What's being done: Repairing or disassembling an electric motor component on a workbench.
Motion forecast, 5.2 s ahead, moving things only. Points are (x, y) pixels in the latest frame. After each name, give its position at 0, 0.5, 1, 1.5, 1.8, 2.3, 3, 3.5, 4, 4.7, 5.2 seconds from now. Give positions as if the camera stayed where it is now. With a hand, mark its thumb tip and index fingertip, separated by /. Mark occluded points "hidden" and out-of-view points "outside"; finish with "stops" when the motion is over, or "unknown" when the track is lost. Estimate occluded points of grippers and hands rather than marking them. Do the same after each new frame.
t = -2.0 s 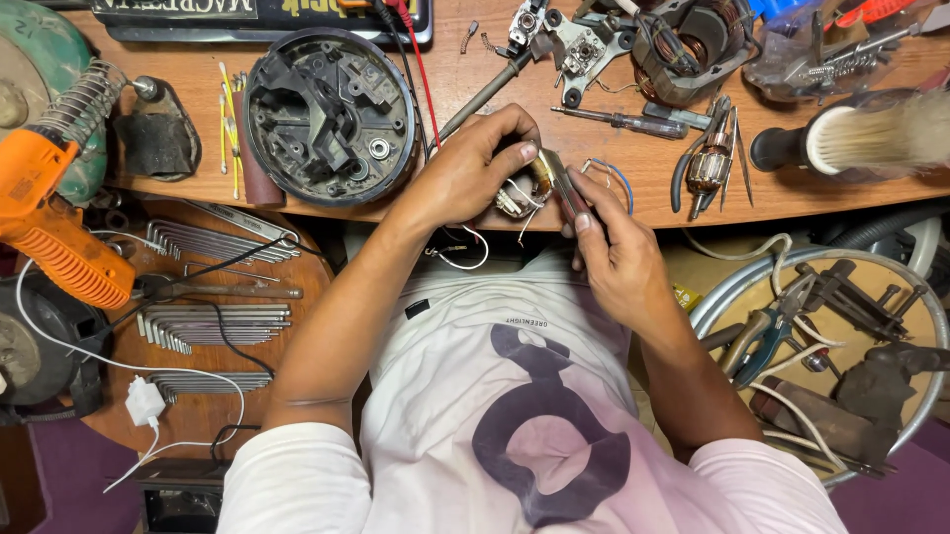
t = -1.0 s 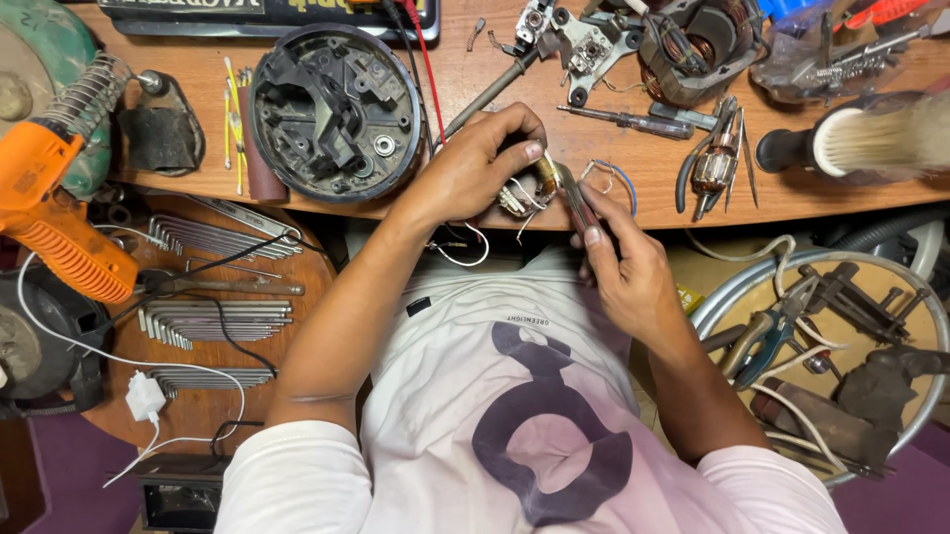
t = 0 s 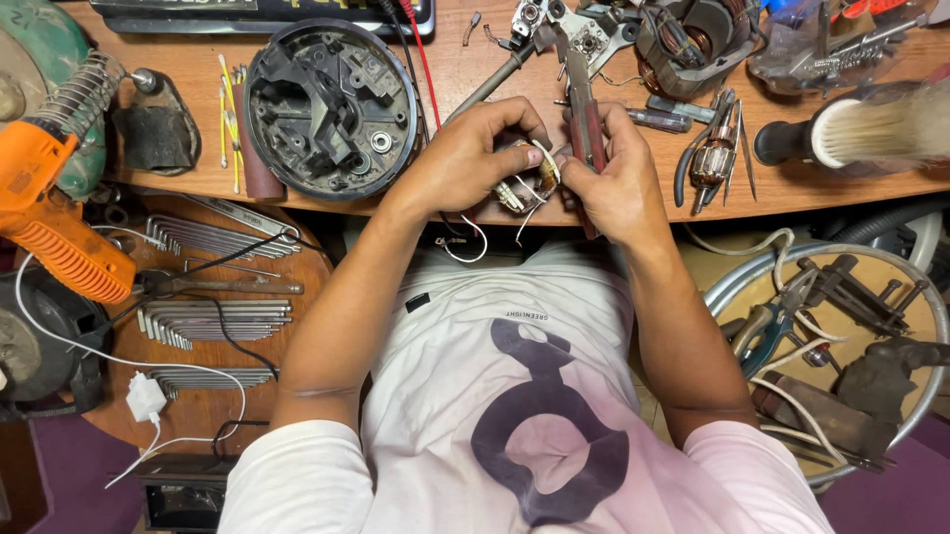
red utility knife: (586, 133) (596, 135) (600, 147) (604, 143) (595, 151) (625, 137) (600, 95) (665, 188) (649, 190) (634, 144) (634, 144)
left hand: (538, 157)/(539, 149) (542, 153)/(545, 146) (553, 157)/(561, 124) (533, 140)/(546, 112) (537, 133)/(545, 104) (529, 136)/(538, 109) (512, 127)/(513, 104) (545, 173)/(524, 124) (527, 158)/(542, 140) (518, 162)/(543, 140) (507, 153)/(527, 129)
right hand: (559, 155)/(571, 126) (569, 158)/(581, 122) (564, 168)/(589, 129) (563, 169)/(585, 126) (570, 183)/(582, 138) (582, 154)/(606, 128) (560, 119)/(589, 84) (648, 204)/(661, 161) (622, 200)/(656, 176) (595, 168)/(594, 160) (569, 169)/(574, 171)

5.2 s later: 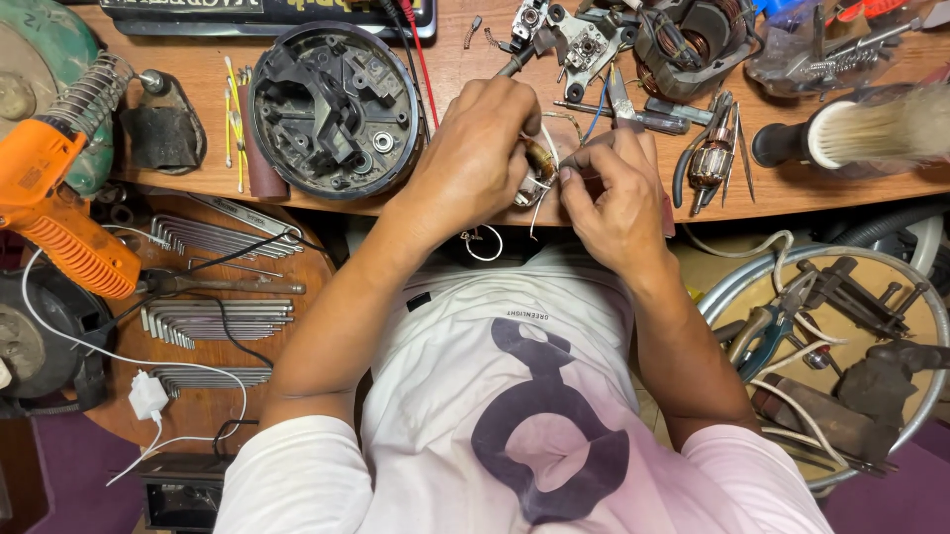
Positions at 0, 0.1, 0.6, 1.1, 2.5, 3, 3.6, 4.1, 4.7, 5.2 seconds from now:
left hand: (506, 152)/(526, 129) (496, 131)/(515, 110) (515, 128)/(528, 86) (534, 153)/(553, 140) (515, 169)/(516, 156) (537, 167)/(549, 150) (516, 173)/(522, 166) (515, 168)/(520, 165) (514, 166)/(538, 139) (533, 138)/(530, 130)
right hand: (568, 169)/(573, 171) (563, 172)/(569, 163) (572, 174)/(578, 175) (571, 181)/(582, 188) (560, 151)/(556, 151) (568, 154)/(561, 153) (562, 149)/(558, 150) (562, 155)/(567, 149) (612, 124)/(609, 120) (624, 114)/(629, 123)

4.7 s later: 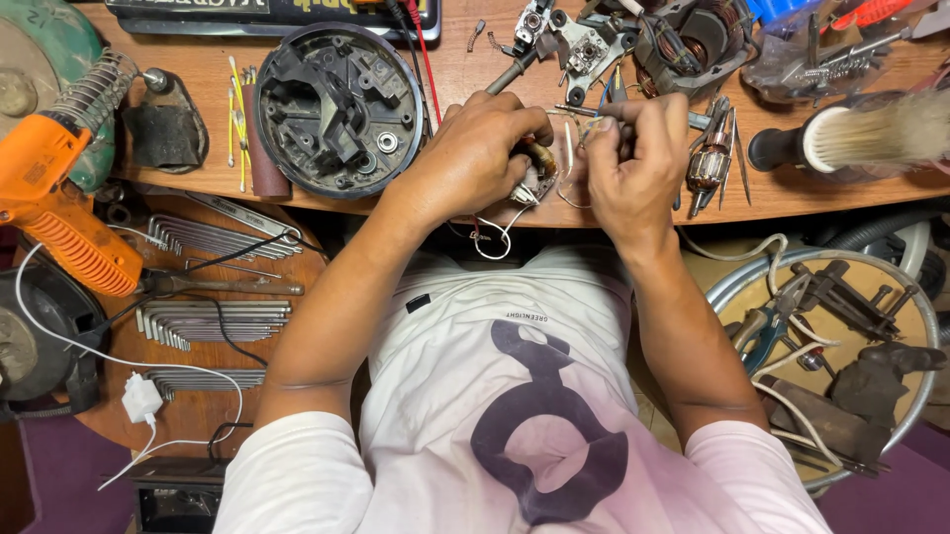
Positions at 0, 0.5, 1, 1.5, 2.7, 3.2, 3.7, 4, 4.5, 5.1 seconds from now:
small copper-wound stator with white leads: (531, 172) (531, 169) (530, 166) (529, 167) (512, 174) (522, 166) stops
left hand: (517, 162)/(542, 136) (539, 134)/(536, 126) (514, 138)/(527, 95) (525, 116)/(541, 74) (488, 185)/(491, 152) (469, 174)/(478, 151) (482, 162)/(484, 124) (488, 143)/(492, 36) (526, 84)/(503, 130) (536, 91)/(519, 143)
right hand: (616, 121)/(613, 117) (629, 111)/(633, 120) (576, 165)/(600, 139) (578, 168)/(598, 141) (533, 134)/(534, 113) (489, 42)/(484, 55) (642, 98)/(647, 89) (592, 137)/(581, 102) (580, 106)/(568, 87) (603, 129)/(602, 121)

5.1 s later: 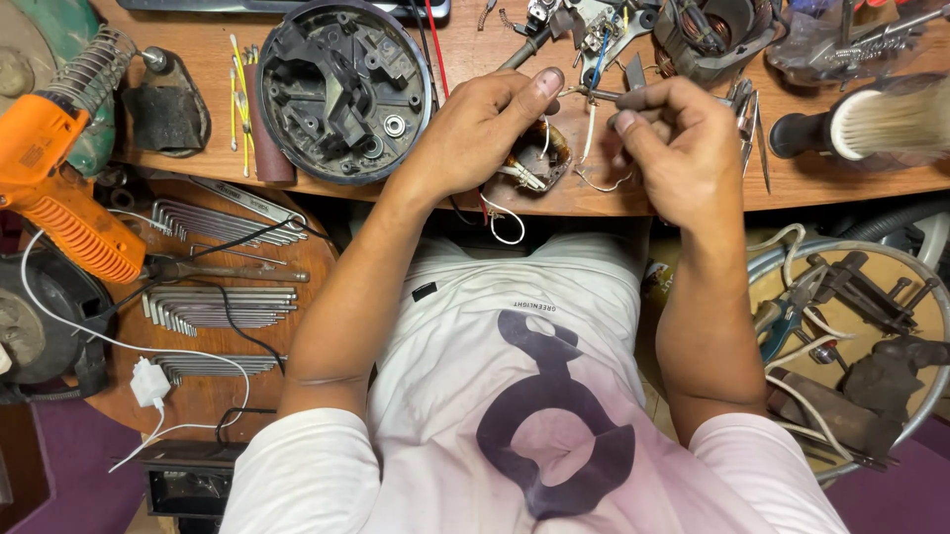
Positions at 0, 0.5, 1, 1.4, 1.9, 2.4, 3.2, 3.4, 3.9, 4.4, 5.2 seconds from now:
left hand: (551, 78)/(532, 132) (546, 82)/(548, 127) (543, 88)/(533, 136) (513, 106)/(515, 83) (505, 112)/(506, 86) (470, 119)/(486, 83) (465, 214)/(491, 183) (494, 223)/(504, 196) (529, 240)/(540, 227) (505, 231)/(512, 217) (532, 263)/(533, 261)
right hand: (621, 118)/(620, 109) (597, 132)/(609, 111) (594, 104)/(592, 94) (623, 91)/(612, 84) (591, 87)/(588, 84) (600, 76)/(590, 23) (525, 245)/(520, 235) (540, 231)/(546, 225) (538, 237)/(535, 236) (547, 235)/(541, 220) (550, 257)/(548, 249)

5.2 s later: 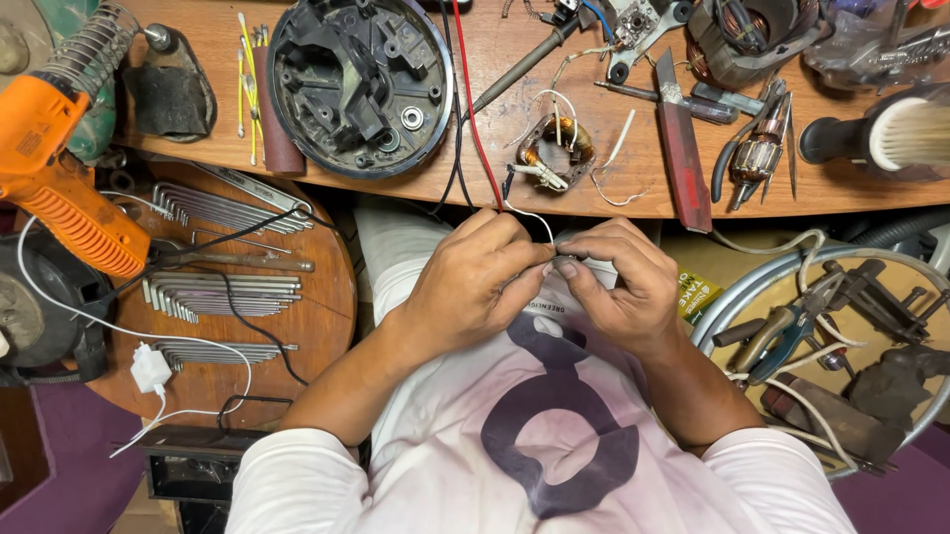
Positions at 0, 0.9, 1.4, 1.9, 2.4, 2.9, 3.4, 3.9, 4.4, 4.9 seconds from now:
red utility knife: (678, 144) (678, 144) (678, 144) (678, 144) (678, 144) (678, 144) (678, 144) (678, 144) (673, 133) (680, 179)
left hand: (546, 262)/(546, 260) (545, 245)/(548, 236) (546, 237)/(547, 229) (549, 249)/(550, 240) (555, 242)/(553, 237) (554, 244)/(562, 237) (545, 242)/(549, 234) (547, 247)/(550, 244) (507, 187)/(517, 167) (547, 190)/(524, 182)
right hand: (564, 256)/(562, 247) (562, 253)/(565, 231) (566, 245)/(566, 221) (562, 252)/(563, 240) (567, 247)/(568, 239) (573, 247)/(572, 247) (567, 251)/(570, 238) (562, 255)/(562, 248) (660, 169)/(686, 130) (683, 212)/(690, 160)

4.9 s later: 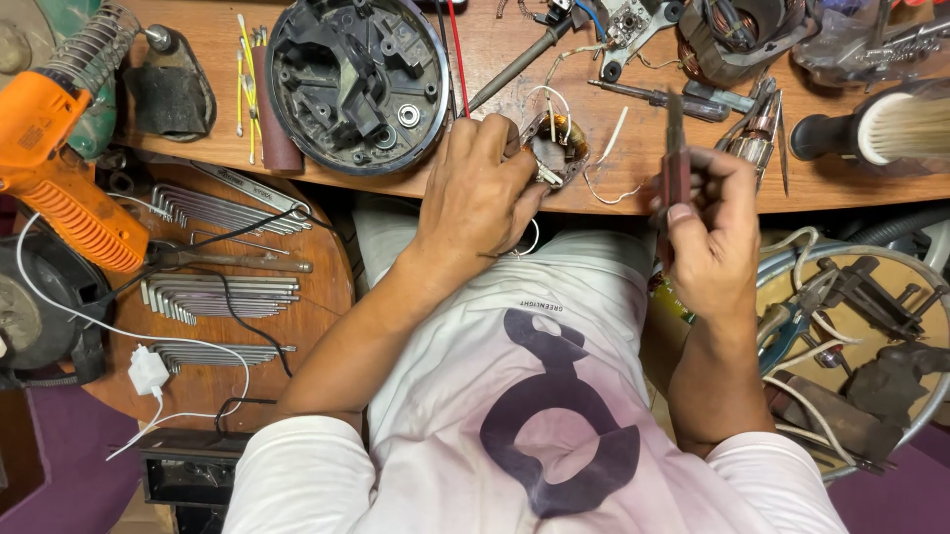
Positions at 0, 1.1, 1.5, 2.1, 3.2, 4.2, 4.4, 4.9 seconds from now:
red utility knife: (675, 175) (573, 196) (568, 193) stops
left hand: (544, 187)/(522, 179) (524, 171)/(520, 160) (523, 168)/(520, 162) (521, 163)/(514, 161) (523, 165)/(512, 167) stops
right hand: (679, 207)/(685, 156) (590, 221)/(570, 183) (589, 221)/(570, 183) (593, 218)/(574, 181) (585, 213)/(565, 175) (583, 217)/(565, 182) (583, 219)/(564, 183) (579, 212)/(558, 175)

